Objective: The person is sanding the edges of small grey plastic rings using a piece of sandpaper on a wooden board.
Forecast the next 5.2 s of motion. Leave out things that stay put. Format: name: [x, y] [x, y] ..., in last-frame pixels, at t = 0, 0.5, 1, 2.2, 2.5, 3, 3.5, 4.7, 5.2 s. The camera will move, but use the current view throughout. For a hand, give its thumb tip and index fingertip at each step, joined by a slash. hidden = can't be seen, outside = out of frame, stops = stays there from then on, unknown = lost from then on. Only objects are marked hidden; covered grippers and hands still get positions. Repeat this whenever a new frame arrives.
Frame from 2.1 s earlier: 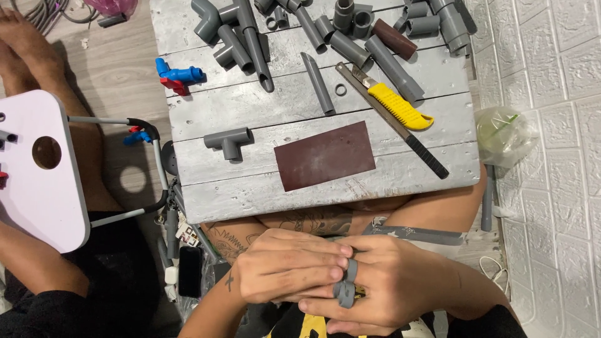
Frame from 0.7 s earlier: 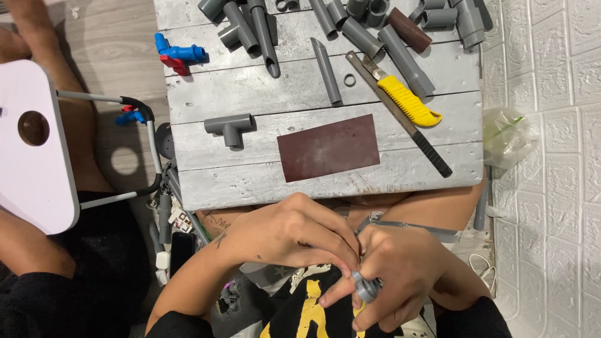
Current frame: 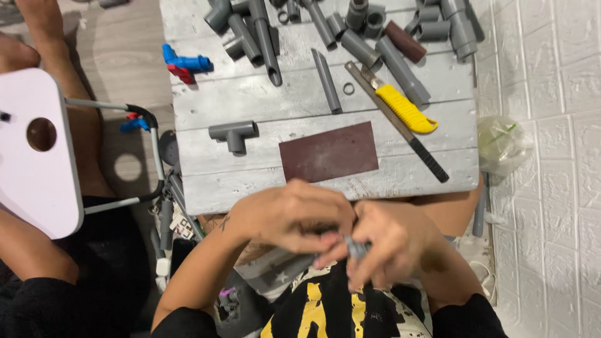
joined grey plastic rings: [356, 250] [338, 73] [317, 47] [350, 84] [353, 83] [358, 94] [366, 92] hidden hidden
left hand: [339, 240]/[345, 233] [322, 80]/[326, 74] [327, 57]/[325, 44] [361, 96]/[356, 55] [358, 94]/[352, 56] [368, 100]/[356, 52] [369, 102]/[359, 61] [373, 111]/[380, 77] [353, 94]/[374, 79]
right hand: [370, 282]/[356, 285] [365, 73]/[327, 87] [358, 30]/outside [376, 70]/[374, 20] [371, 81]/[379, 33] [366, 107]/[397, 48] [373, 104]/[413, 50] [418, 114]/[436, 128] [396, 109]/[406, 130]

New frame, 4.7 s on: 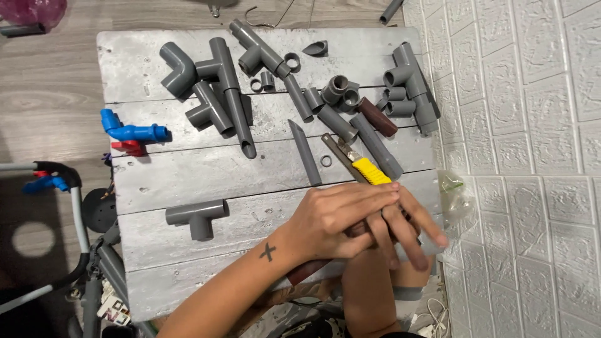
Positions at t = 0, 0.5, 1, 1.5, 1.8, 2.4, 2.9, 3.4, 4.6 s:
grey pipe with slanted tip: [305, 153] [305, 153] [305, 153] [305, 153] [305, 153] [305, 153] [305, 153] [305, 153] [345, 239]
flat brown sandpaper sheet: [308, 270] [308, 270] [308, 270] [308, 270] [308, 270] [308, 270] [308, 270] [326, 253] [305, 233]
joined grey plastic rings: hidden hidden [377, 235] [360, 188] [349, 157] [331, 156] [345, 141] hidden [373, 232]
left hand: [385, 219]/[397, 192] [374, 215]/[392, 196] [350, 227]/[368, 167] [290, 175]/[326, 123] [283, 156]/[305, 103] [301, 124]/[307, 115] [242, 108]/[267, 97] [308, 202]/[301, 194] [300, 246]/[292, 214]
right hand: [420, 212]/[441, 232] [408, 219]/[419, 241] [426, 258]/[408, 242] [434, 178]/[383, 201] [419, 135]/[353, 82] [407, 138]/[319, 92] [414, 115]/[340, 80] [307, 155]/[304, 145] [330, 236]/[334, 230]

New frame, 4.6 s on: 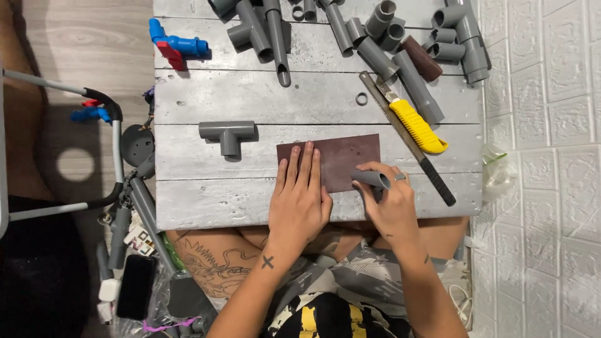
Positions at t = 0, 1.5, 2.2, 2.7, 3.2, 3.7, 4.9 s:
grey pipe with slanted tip: [370, 177] [357, 175] [359, 176] [358, 160] [376, 161] [368, 91] [368, 91]
flat brown sandpaper sheet: [330, 164] [330, 161] [330, 162] [330, 163] [332, 163] [331, 164] [346, 163]
joined grey plastic rings: [399, 176] [381, 173] [381, 175] [379, 160] [396, 161] [404, 130] [352, 228]
left hand: [321, 188]/[317, 151] [324, 185]/[318, 147] [323, 186]/[318, 147] [323, 187]/[319, 148] [324, 187]/[319, 149] [324, 185]/[320, 149] [375, 254]/[385, 197]
right hand: [353, 179]/[359, 170] [339, 177]/[344, 164] [341, 178]/[346, 165] [339, 166]/[345, 155] [348, 165]/[358, 154] [347, 135]/[369, 105] [344, 240]/[343, 226]

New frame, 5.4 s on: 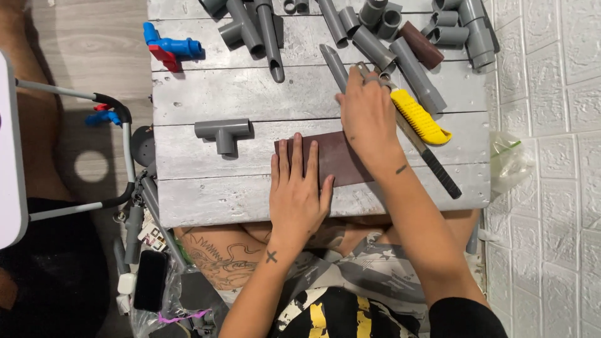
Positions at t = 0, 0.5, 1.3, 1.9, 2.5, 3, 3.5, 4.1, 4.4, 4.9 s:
grey pipe with slanted tip: [336, 71] [360, 176] [364, 156] [366, 167] [354, 169] [360, 170] [359, 165] [352, 168] [363, 139] [353, 103]
right hand: [338, 97]/[355, 70] [354, 178]/[357, 163] [349, 164]/[363, 140] [346, 167]/[357, 150] [343, 171]/[348, 156] [348, 171]/[355, 157] [346, 168]/[350, 154] [340, 169]/[345, 154] [348, 150]/[356, 134] [342, 122]/[357, 103]

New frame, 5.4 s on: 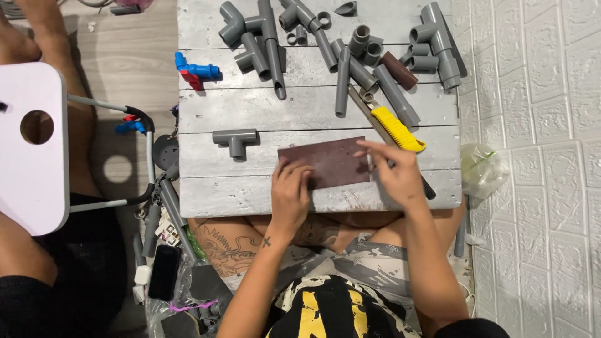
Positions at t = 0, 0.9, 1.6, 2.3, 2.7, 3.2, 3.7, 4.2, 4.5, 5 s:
grey pipe with slanted tip: [343, 83] [352, 81] [380, 141] [362, 228] [319, 176] [324, 74] [317, 76] [321, 76] [323, 78] [320, 83]
pipe wrapped in brown sandpaper: [398, 70] [398, 70] [398, 70] [398, 70] [398, 70] [388, 73] [351, 54] [339, 65] [342, 62] [340, 73]
joined grey plastic rings: hidden hidden [404, 142] [383, 222] [387, 168] hidden hidden hidden [372, 74] hidden
left hand: [309, 173]/[316, 166] [348, 104]/[333, 83] [366, 141]/[374, 126] [337, 229]/[350, 205] [328, 185]/[335, 173] [330, 76]/[336, 82] [323, 77]/[327, 67] [328, 78]/[329, 57] [329, 81]/[331, 60] [325, 82]/[328, 66]
right hand: [368, 150]/[357, 145] [395, 130]/[394, 122] [379, 145]/[378, 121] [360, 238]/[345, 219] [360, 162]/[355, 150] [397, 86]/[403, 75] [355, 73]/[362, 52] [342, 84]/[342, 46] [345, 79]/[346, 45] [341, 84]/[340, 53]

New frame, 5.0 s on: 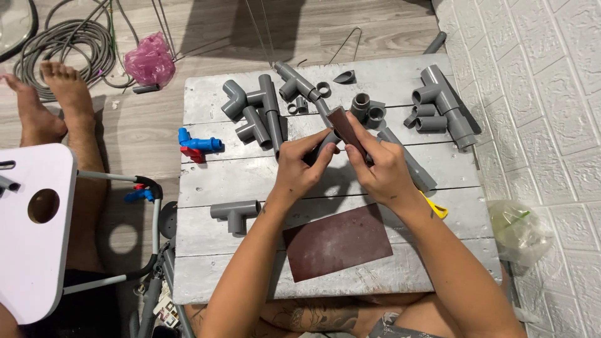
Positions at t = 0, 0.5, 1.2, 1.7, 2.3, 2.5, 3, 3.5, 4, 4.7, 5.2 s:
grey pipe with slanted tip: [324, 146] [326, 153] [305, 137] [309, 137] [305, 139] [301, 138] [299, 137] [302, 139] [305, 138] [316, 139] [321, 147]
pipe wrapped in brown sandpaper: [347, 133] [344, 135] [335, 135] [341, 134] [347, 131] [338, 133] [336, 134] [338, 131] stops
left hand: [332, 144]/[334, 127] [333, 149]/[336, 135] [330, 136]/[322, 151] [332, 143]/[326, 139] [334, 143]/[320, 134] [330, 139]/[317, 124] [337, 138]/[319, 130] [335, 136]/[326, 137] [332, 136]/[326, 140] [327, 140]/[330, 125] [328, 147]/[329, 131]
right hand: [348, 146]/[345, 114] [348, 149]/[341, 119] [334, 150]/[334, 121] [336, 146]/[335, 116] [344, 140]/[343, 116] [341, 143]/[339, 119] [342, 145]/[336, 122] [339, 142]/[337, 124] [335, 144]/[333, 122] [342, 141]/[337, 112] [339, 146]/[334, 113]

